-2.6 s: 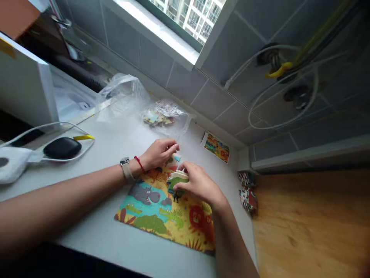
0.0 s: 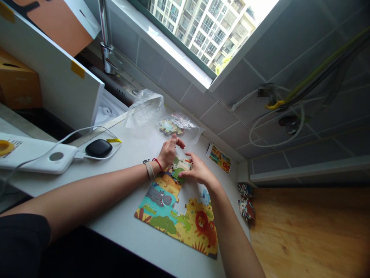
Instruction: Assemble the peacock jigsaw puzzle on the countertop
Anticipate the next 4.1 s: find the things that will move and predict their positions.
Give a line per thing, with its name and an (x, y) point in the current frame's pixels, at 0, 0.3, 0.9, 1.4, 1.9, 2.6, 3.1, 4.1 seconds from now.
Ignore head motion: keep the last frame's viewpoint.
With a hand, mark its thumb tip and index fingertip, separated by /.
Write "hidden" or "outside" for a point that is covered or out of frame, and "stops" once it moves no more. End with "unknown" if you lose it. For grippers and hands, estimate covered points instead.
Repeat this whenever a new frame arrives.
stack of jigsaw pieces with green top piece: (182, 170) (184, 170) (176, 164) (172, 164) (206, 191) (211, 205) (220, 205) (224, 199)
left hand: (174, 132)/(184, 147) (173, 131)/(184, 147) (165, 125)/(180, 142) (167, 125)/(180, 143) (173, 127)/(182, 146) (179, 131)/(184, 149) stops
right hand: (179, 176)/(182, 156) (177, 173)/(185, 167) (174, 169)/(176, 155) (169, 170)/(175, 153) (204, 198)/(208, 190) (208, 214)/(210, 196) (215, 211)/(217, 203) (220, 205)/(222, 196)

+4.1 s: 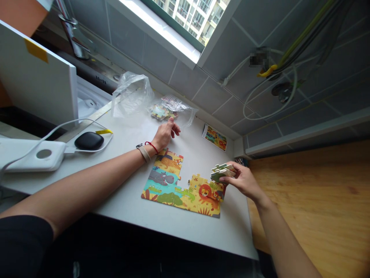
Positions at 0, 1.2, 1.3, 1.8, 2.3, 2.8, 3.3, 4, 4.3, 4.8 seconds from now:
stack of jigsaw pieces with green top piece: (222, 172) (241, 172) (234, 179) (220, 178) (217, 185) (219, 185) (219, 204) (222, 210) (207, 200) (207, 196)
right hand: (218, 178)/(220, 170) (242, 177)/(240, 166) (234, 184)/(231, 174) (221, 183)/(221, 174) (216, 191)/(212, 172) (218, 191)/(219, 178) (220, 215)/(214, 192) (222, 224)/(216, 199) (205, 214)/(202, 174) (208, 209)/(206, 180)

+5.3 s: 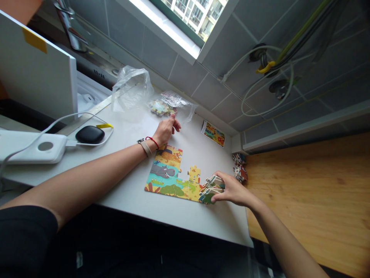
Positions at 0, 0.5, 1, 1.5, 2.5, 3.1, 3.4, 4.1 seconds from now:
stack of jigsaw pieces with green top piece: (212, 189) (217, 188) (218, 195) (207, 200) (218, 186) (206, 168) (205, 168) (217, 163)
olive green jigsaw piece: hidden hidden hidden hidden (208, 173) (200, 156) (203, 163) hidden
left hand: (173, 111)/(180, 129) (174, 111)/(180, 129) (175, 112)/(180, 129) (174, 111)/(180, 130) (193, 131)/(189, 141) (198, 155)/(195, 158) (203, 163)/(199, 168) (173, 175)/(181, 145)
right hand: (210, 201)/(214, 185) (217, 193)/(218, 184) (214, 203)/(210, 191) (210, 213)/(204, 186) (214, 197)/(216, 182) (200, 174)/(207, 163) (200, 175)/(205, 155) (214, 167)/(214, 159)

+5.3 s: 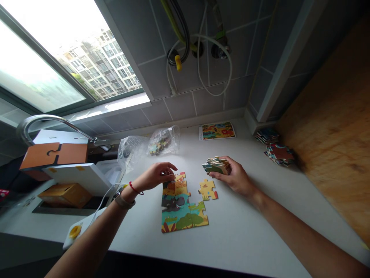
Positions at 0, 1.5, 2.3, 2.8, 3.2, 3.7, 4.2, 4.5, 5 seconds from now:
hippo-section jigsaw pieces: (178, 205) (176, 184) (181, 200) (171, 222) (171, 223) (172, 228) (187, 222) (199, 221) (200, 224)
left hand: (176, 177)/(176, 172) (176, 189)/(175, 178) (178, 209)/(180, 192) (168, 229)/(168, 213) (166, 229)/(170, 216) (173, 239)/(170, 224) (185, 230)/(189, 211) (197, 232)/(203, 207) (196, 235)/(199, 209)

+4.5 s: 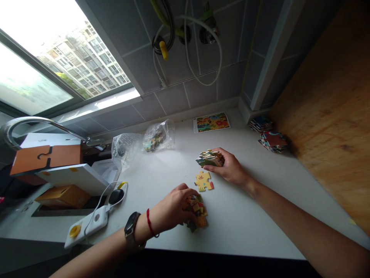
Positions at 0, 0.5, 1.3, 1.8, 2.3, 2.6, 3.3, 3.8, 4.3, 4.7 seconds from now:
stack of jigsaw pieces with green top piece: (210, 159) (210, 160) (210, 156) (202, 154) (180, 166) (177, 170) (161, 180) (58, 226) (77, 200) (94, 214)
hippo-section jigsaw pieces: (196, 212) (197, 215) (203, 188) (196, 173) (180, 170) (179, 174) (162, 183) (58, 228) (76, 203) (94, 216)
clear plastic bag: (127, 149) (127, 149) (127, 149) (127, 149) (127, 149) (127, 149) (127, 149) (124, 148) (120, 149) (140, 154)
left hand: (195, 221)/(200, 198) (193, 225)/(196, 200) (204, 196)/(206, 181) (213, 181)/(207, 167) (210, 176)/(197, 153) (207, 179)/(196, 148) (175, 169)/(171, 157) (118, 154)/(116, 148) (126, 169)/(124, 161) (150, 181)/(152, 175)
right hand: (204, 167)/(208, 155) (203, 167)/(208, 155) (204, 163)/(209, 153) (207, 160)/(211, 145) (208, 170)/(205, 153) (197, 172)/(202, 154) (186, 171)/(192, 151) (132, 190)/(143, 177) (138, 161)/(142, 170) (153, 178)/(160, 175)

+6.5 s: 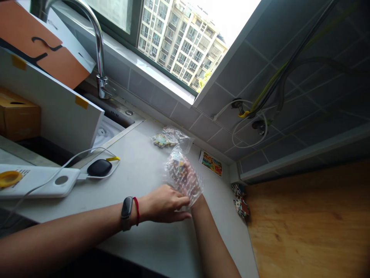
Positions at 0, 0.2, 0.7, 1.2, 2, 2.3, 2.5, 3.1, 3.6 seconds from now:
stack of jigsaw pieces with green top piece: (179, 168) (174, 169) (170, 167) (154, 148) (154, 140) stops
hippo-section jigsaw pieces: (178, 170) (174, 170) (170, 169) (153, 149) (152, 141) stops
clear plastic bag: (182, 176) (180, 176) (176, 169) (158, 150) (158, 141) stops
left hand: (188, 215)/(182, 207) (186, 220)/(185, 207) (178, 210)/(183, 184) (168, 170)/(166, 161) (169, 218)/(171, 207) (188, 198)/(185, 180) (204, 191)/(207, 183) (245, 201)/(258, 196) (245, 195)/(245, 196)
right hand: (183, 158)/(174, 161) (178, 164)/(170, 166) (205, 196)/(201, 192) (209, 206)/(203, 204) (214, 207)/(208, 200) (182, 215)/(192, 186) (177, 208)/(197, 179) (208, 190)/(205, 183) (209, 190)/(208, 184)

